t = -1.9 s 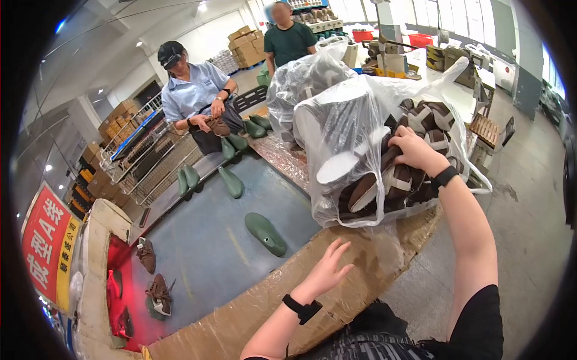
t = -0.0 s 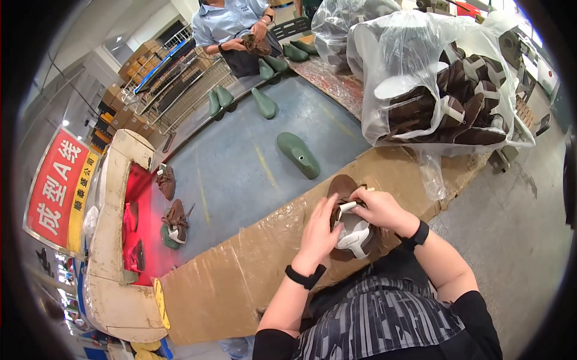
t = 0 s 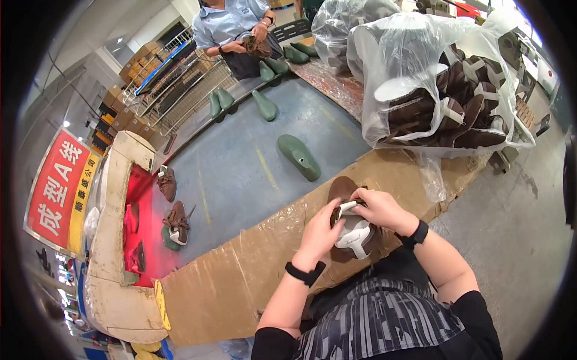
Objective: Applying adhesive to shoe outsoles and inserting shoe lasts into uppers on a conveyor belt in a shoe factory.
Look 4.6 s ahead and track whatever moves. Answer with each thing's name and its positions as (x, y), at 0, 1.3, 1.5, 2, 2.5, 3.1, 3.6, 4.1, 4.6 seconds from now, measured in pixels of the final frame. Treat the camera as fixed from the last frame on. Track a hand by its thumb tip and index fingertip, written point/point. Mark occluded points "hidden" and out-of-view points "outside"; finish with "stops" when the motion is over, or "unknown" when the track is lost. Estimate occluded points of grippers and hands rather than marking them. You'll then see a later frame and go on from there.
brown laced shoe upper: (350, 216) (347, 216) (344, 216) (341, 217) (345, 218) (328, 222) (309, 226) (322, 217) (322, 217)
clear plastic bag of shoe uppers: (435, 85) (435, 85) (435, 85) (435, 85) (437, 86) (432, 86) (429, 82) (435, 91) (422, 76)
left hand: (339, 218)/(334, 198) (354, 239)/(349, 225) (363, 260)/(355, 246) (358, 260)/(348, 246) (360, 259)/(350, 244) (332, 259)/(325, 246) (331, 260)/(324, 253) (338, 224)/(337, 211) (388, 150)/(401, 116)
right hand: (355, 210)/(354, 199) (353, 224)/(352, 208) (372, 207)/(370, 185) (432, 166)/(428, 158) (434, 150)/(431, 133) (408, 140)/(409, 131) (434, 77)/(426, 74) (467, 169)/(468, 168) (468, 75)/(466, 86)

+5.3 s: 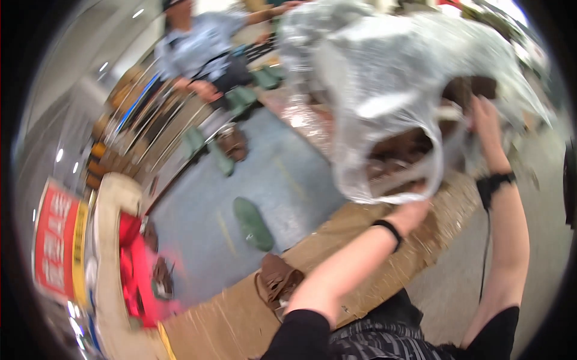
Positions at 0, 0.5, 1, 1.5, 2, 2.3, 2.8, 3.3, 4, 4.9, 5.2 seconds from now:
brown laced shoe upper: (279, 281) (279, 281) (279, 281) (279, 281) (279, 296) (278, 307) (264, 256) (286, 314) (285, 323) (277, 325) (277, 321)
small black thread snips: hidden hidden (398, 293) (353, 324) (371, 295) (373, 286) (372, 280) (335, 313) (332, 317) (328, 316) (339, 310)
left hand: (411, 197)/(419, 188) (422, 210)/(423, 207) (383, 303)/(393, 293) (348, 338)/(352, 335) (305, 319)/(297, 308) (304, 320)/(297, 313) (281, 265)/(275, 251) (298, 323)/(288, 297) (301, 328)/(287, 302) (312, 326)/(293, 306) (311, 321)/(291, 301)
right hand: (463, 91)/(462, 106) (467, 164)/(463, 161) (460, 202)/(455, 200) (357, 323)/(345, 312) (373, 297)/(367, 289) (376, 292)/(372, 285) (368, 288)/(367, 279) (338, 319)/(335, 306) (335, 322)/(333, 314) (331, 322)/(329, 310) (340, 317)/(338, 304)

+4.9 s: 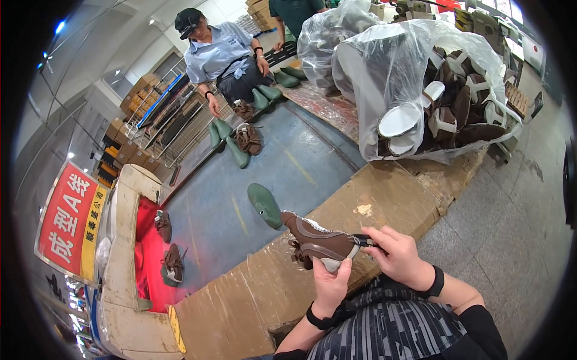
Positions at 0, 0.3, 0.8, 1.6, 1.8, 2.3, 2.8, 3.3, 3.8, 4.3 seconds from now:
brown laced shoe upper: (320, 241) (319, 239) (269, 192) (270, 199) stops
brown laced shoe upper: hidden hidden hidden hidden (453, 85) (447, 86) (446, 87) (460, 72) (348, 213) (340, 221)
small black thread snips: (363, 240) (373, 235) (394, 245) (459, 117) (464, 103) (472, 72) hidden hidden hidden (393, 260)
left hand: (347, 261)/(330, 239) (345, 257)/(327, 237) (294, 212)/(293, 201) (356, 273)/(356, 260) (365, 274)/(365, 261) (366, 281)/(367, 267) (364, 286)/(366, 272) (362, 279)/(364, 267) (340, 249)/(328, 230) (307, 260)/(310, 258)
right hand: (366, 250)/(365, 230) (374, 245)/(372, 227) (390, 252)/(389, 241) (454, 113)/(452, 108) (440, 84)/(447, 96) (463, 66)/(457, 64) (425, 84)/(437, 96) (466, 74)/(481, 58) (384, 262)/(368, 255) (393, 263)/(381, 252)

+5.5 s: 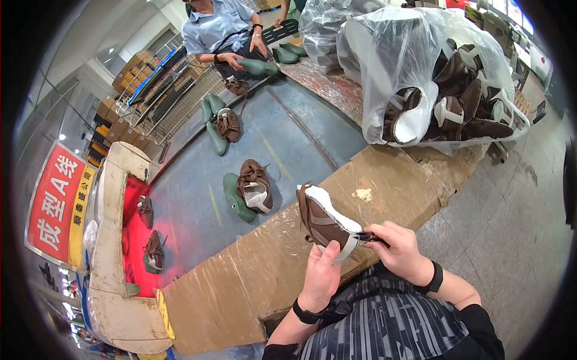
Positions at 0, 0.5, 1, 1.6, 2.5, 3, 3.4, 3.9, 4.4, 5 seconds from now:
brown laced shoe upper: (328, 221) (320, 222) (315, 217) stops
small black thread snips: (370, 237) (366, 237) (390, 227) (400, 221) (348, 237) (351, 239) (360, 234) (365, 226) (359, 230) (355, 230)
left hand: (332, 244)/(334, 227) (331, 243)/(333, 228) (343, 253)/(330, 248) (330, 256)/(320, 248) (328, 258)/(327, 252) (331, 261)/(329, 256) (333, 262)/(330, 255) (343, 256)/(338, 255) (337, 261)/(334, 257) (335, 261)/(335, 258)
right hand: (366, 244)/(367, 230) (366, 243)/(364, 230) (381, 231)/(386, 223) (389, 227)/(393, 225) (341, 246)/(346, 244) (341, 250)/(346, 251) (348, 245)/(352, 247) (353, 235)/(357, 238) (349, 238)/(353, 242) (346, 237)/(349, 241)

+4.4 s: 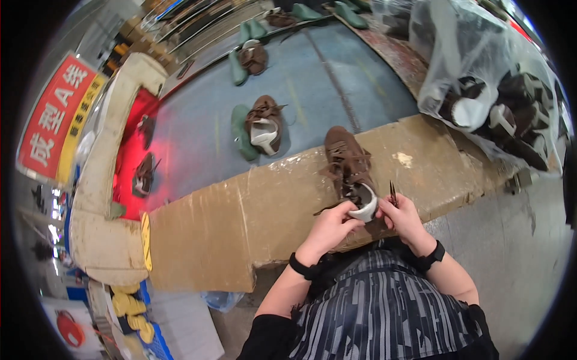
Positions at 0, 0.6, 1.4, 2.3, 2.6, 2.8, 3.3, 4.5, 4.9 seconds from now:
brown laced shoe upper: (350, 173) (353, 171) (380, 80) (391, 80) (384, 82) stops
brown laced shoe upper: hidden hidden hidden hidden (529, 124) (529, 124) (525, 133) (541, 155) (478, 174)
small black thread snips: (393, 195) (390, 194) (439, 195) (438, 206) (437, 196) (481, 175) (526, 138) hidden hidden
left hand: (361, 222)/(359, 216) (359, 221)/(358, 217) (393, 112)/(386, 106) (400, 105)/(392, 94) (393, 136)/(393, 124) (392, 211)/(396, 200) (397, 227)/(401, 213) (392, 223)/(395, 215) (431, 232)/(440, 212)
right hand: (381, 201)/(382, 207) (379, 198)/(379, 204) (434, 195)/(436, 188) (433, 204)/(434, 195) (432, 194)/(435, 184) (479, 168)/(476, 162) (524, 131)/(523, 142) (556, 172)/(551, 159) (493, 169)/(479, 163)

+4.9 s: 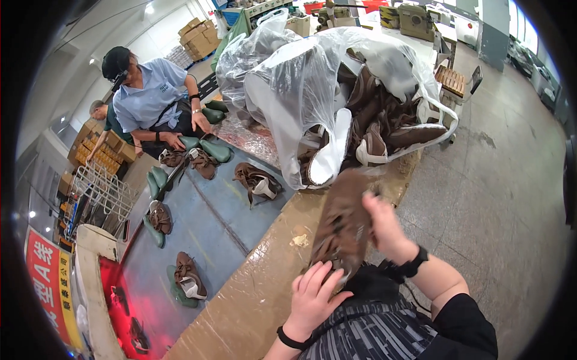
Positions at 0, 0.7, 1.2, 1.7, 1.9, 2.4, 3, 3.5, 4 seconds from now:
brown laced shoe upper: (343, 225) (269, 274) (268, 283) (266, 282) (267, 284) (263, 284) (249, 287) (243, 288) (251, 279)
small black thread snips: hidden (325, 282) (308, 294) (311, 294) (310, 296) (308, 298) (306, 296) (305, 300) (315, 289)
left hand: (343, 289)/(334, 274) (269, 294)/(273, 283) (274, 298)/(274, 285) (275, 300)/(272, 286) (276, 300)/(273, 287) (275, 303)/(270, 289) (281, 307)/(270, 295) (287, 309)/(272, 298) (290, 307)/(279, 298)
right hand: (368, 194)/(357, 197) (325, 290)/(319, 275) (315, 298)/(305, 285) (317, 299)/(306, 286) (317, 300)/(306, 288) (316, 301)/(305, 288) (314, 303)/(304, 287) (312, 305)/(301, 292) (317, 297)/(309, 282)

